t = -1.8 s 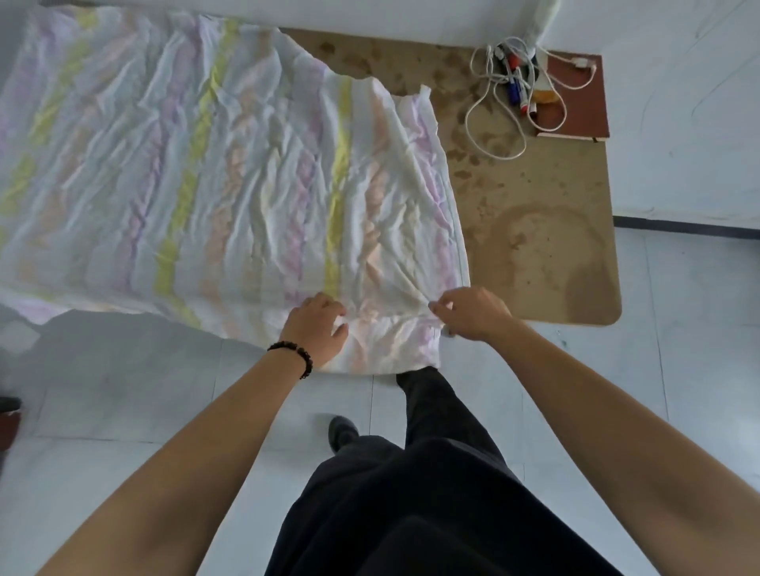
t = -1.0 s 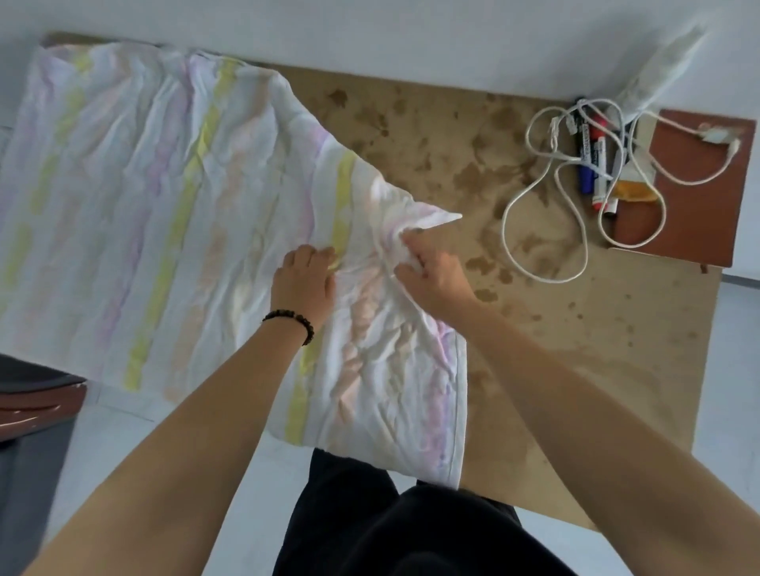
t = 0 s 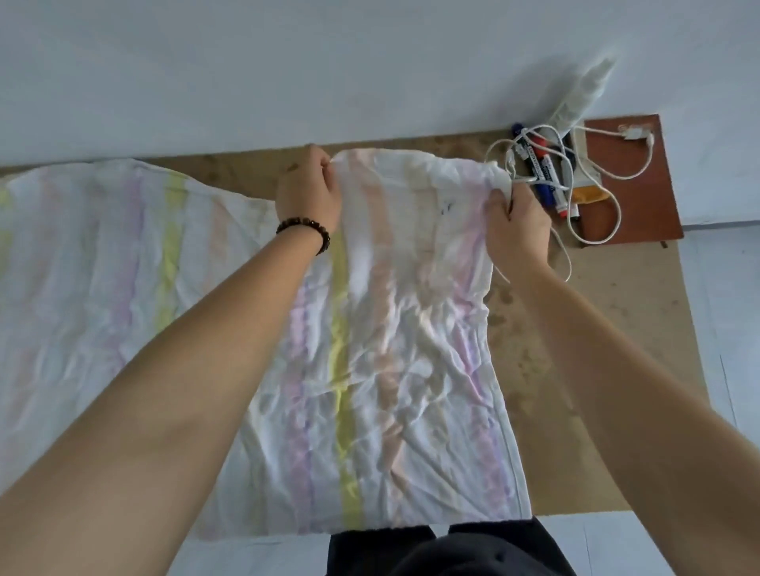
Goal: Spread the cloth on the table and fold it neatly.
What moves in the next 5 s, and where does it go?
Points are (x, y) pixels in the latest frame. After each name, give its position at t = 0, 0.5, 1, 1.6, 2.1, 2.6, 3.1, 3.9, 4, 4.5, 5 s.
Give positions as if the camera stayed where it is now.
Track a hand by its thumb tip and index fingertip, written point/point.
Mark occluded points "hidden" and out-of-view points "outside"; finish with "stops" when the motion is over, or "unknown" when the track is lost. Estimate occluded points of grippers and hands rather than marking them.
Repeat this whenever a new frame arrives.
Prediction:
white cloth with pastel stripes: (220, 344) (239, 330) (237, 324) (229, 334) (229, 334) (212, 334) (211, 332) (220, 350) stops
left hand: (323, 165)/(324, 167) (367, 173)/(350, 136) (336, 205)/(296, 170) (333, 199)/(294, 168) (75, 218)/(33, 199) outside outside (77, 247)/(47, 228) (92, 247)/(60, 229) (375, 372)/(340, 331) (365, 368)/(327, 340)
right hand: (502, 190)/(498, 204) (462, 183)/(485, 137) (405, 207)/(441, 167) (401, 209)/(433, 167) (125, 220)/(127, 182) (103, 234)/(125, 185) (102, 234)/(126, 184) (160, 237)/(167, 209) (236, 242)/(244, 208) (429, 302)/(468, 261) (440, 304)/(467, 265)

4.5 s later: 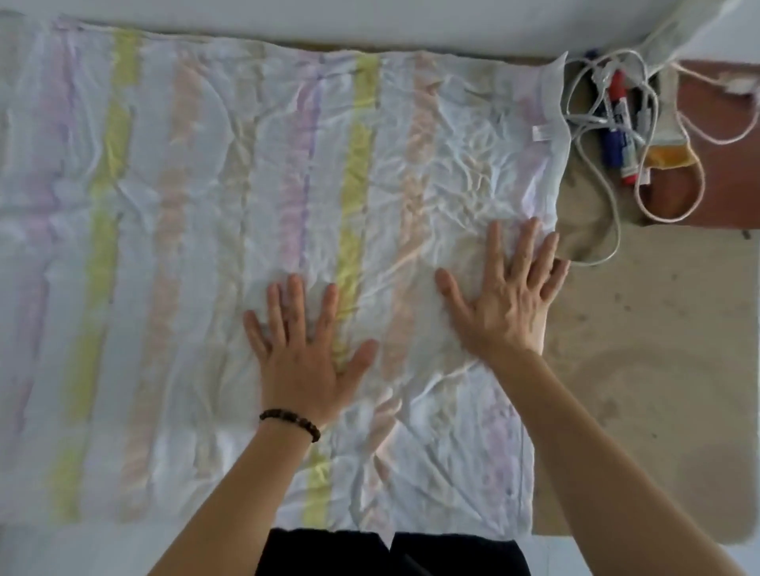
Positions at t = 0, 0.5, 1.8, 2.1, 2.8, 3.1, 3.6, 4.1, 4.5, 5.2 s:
white cloth with pastel stripes: (178, 291) (178, 291) (288, 318) (288, 344) (130, 426) (97, 371) (92, 285) (65, 288) (78, 290) (53, 265)
left hand: (366, 348)/(328, 292) (355, 342)/(310, 301) (540, 545)/(546, 541) outside outside outside outside outside outside/(4, 94) outside
right hand: (446, 270)/(502, 224) (460, 273)/(500, 228) (566, 203)/(552, 209) (611, 237)/(583, 221) (481, 237)/(464, 233) (220, 161)/(234, 85) outside outside (157, 140)/(173, 121) (213, 71)/(227, 53)

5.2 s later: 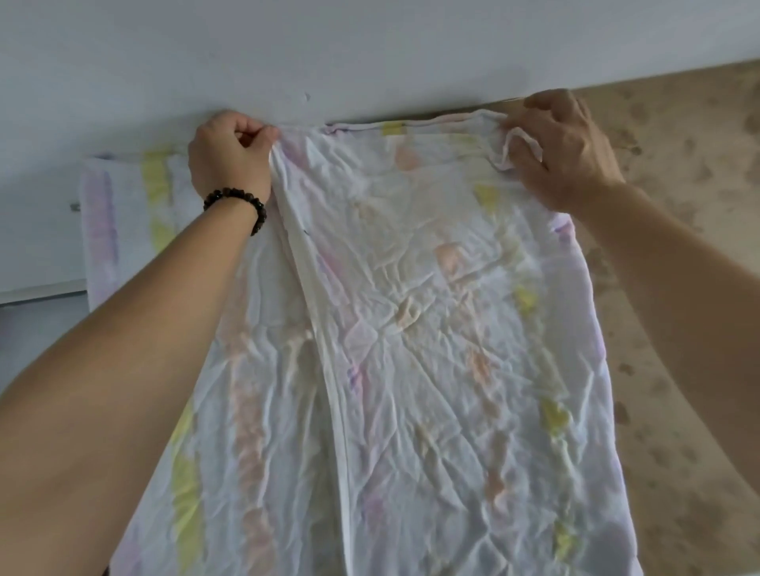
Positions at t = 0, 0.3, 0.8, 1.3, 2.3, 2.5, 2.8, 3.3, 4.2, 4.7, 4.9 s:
white cloth with pastel stripes: (350, 362) (346, 358) (345, 354) (362, 384) (338, 386) (327, 374) (324, 366) (318, 415) (367, 517) (352, 432) (346, 419)
left hand: (271, 126)/(262, 132) (257, 126)/(249, 131) (249, 119)/(246, 149) (337, 474)/(325, 502) (302, 414)/(275, 421) (309, 409)/(275, 405) (310, 409)/(275, 404) (303, 483)/(270, 455) outside outside outside
right hand: (515, 143)/(510, 122) (548, 96)/(563, 98) (555, 89)/(568, 79) (282, 296)/(306, 278) (281, 176)/(294, 169) (288, 140)/(282, 156) (272, 155)/(271, 146) (470, 542)/(495, 493) outside outside/(590, 567) (531, 563)/(533, 552)

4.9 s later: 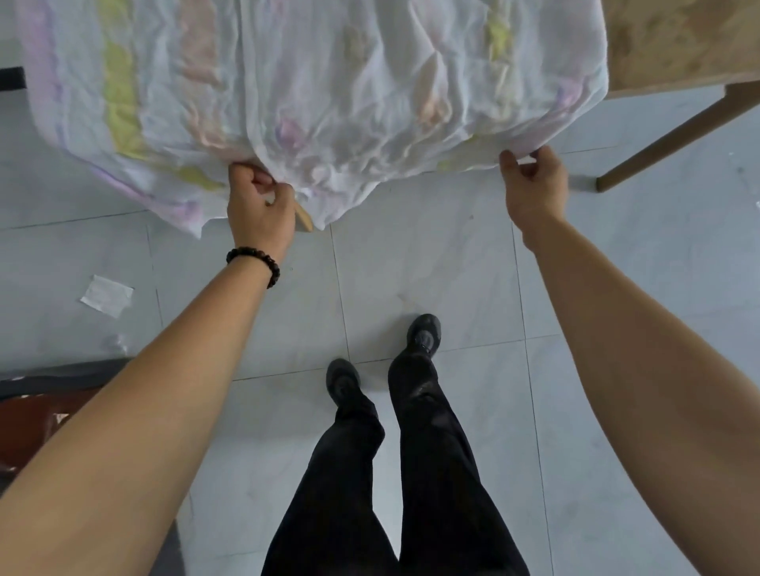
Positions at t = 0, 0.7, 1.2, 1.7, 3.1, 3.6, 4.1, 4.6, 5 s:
white cloth with pastel stripes: (315, 59) outside outside outside outside outside outside outside outside
left hand: (283, 187)/(269, 177) (212, 138)/(196, 122) (91, 16)/outside (69, 3)/(103, 43) outside outside/(303, 3) outside outside outside
right hand: (509, 155)/(512, 159) (519, 122)/(579, 104) outside outside outside outside outside outside outside

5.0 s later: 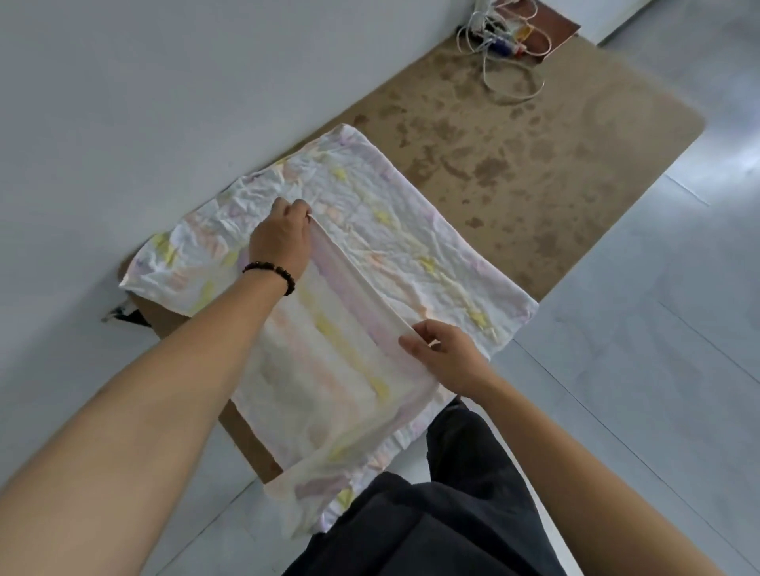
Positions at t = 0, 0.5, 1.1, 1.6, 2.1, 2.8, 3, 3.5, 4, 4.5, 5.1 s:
white cloth with pastel stripes: (332, 309) (345, 301) (363, 294) (367, 296) (362, 288) (350, 285) (350, 285) (350, 285) (350, 285) (376, 306) (375, 319)
left hand: (299, 216)/(301, 212) (402, 201)/(404, 196) (330, 218)/(329, 200) (206, 228)/(201, 225) (195, 202)/(193, 208) (296, 259)/(259, 249) (323, 295)/(283, 286) (322, 293)/(284, 284) (439, 420)/(421, 421) (418, 460)/(425, 460) (451, 461)/(446, 455)
right hand: (402, 335)/(403, 341) (491, 268)/(494, 267) (402, 210)/(390, 195) (340, 213)/(339, 219) (342, 113)/(354, 119) (353, 212)/(353, 181) (375, 249)/(373, 213) (376, 245)/(374, 212) (503, 332)/(514, 322) (492, 372)/(495, 377) (506, 377)/(494, 380)

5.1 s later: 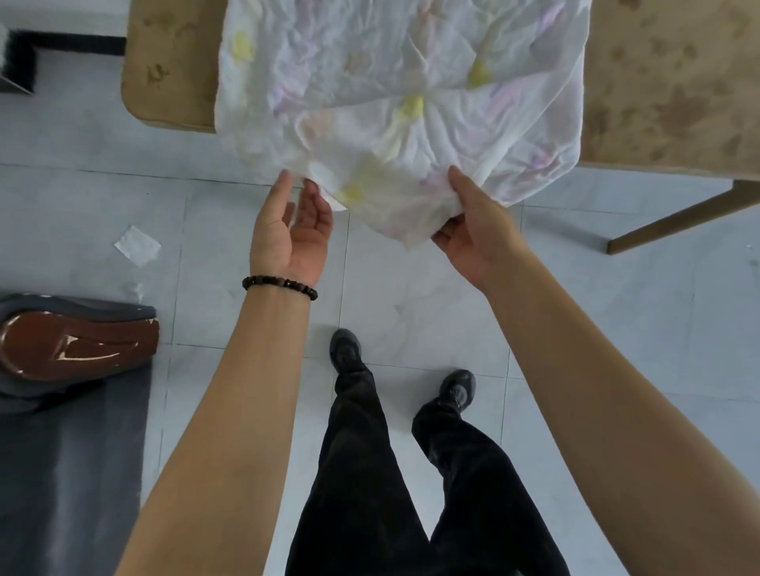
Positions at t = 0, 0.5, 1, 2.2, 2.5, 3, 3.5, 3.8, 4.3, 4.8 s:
white cloth with pastel stripes: (404, 77) (403, 114) (393, 76) (417, 84) (428, 95) (410, 115) (408, 131) (403, 84) (426, 34) (422, 3)
left hand: (294, 171)/(306, 183) (300, 234)/(321, 236) (366, 159)/(335, 128) (279, 182)/(254, 177) (255, 190)/(254, 196) (327, 179)/(313, 163) (307, 246)/(300, 239) (285, 298)/(283, 286) (193, 268)/(191, 254) outside
right hand: (445, 175)/(433, 176) (503, 213)/(496, 225) (528, 179)/(518, 201) (503, 201)/(505, 212) (512, 208)/(513, 219) (471, 203)/(492, 195) (499, 258)/(499, 257) (552, 303)/(540, 304) (731, 267)/(693, 259) outside

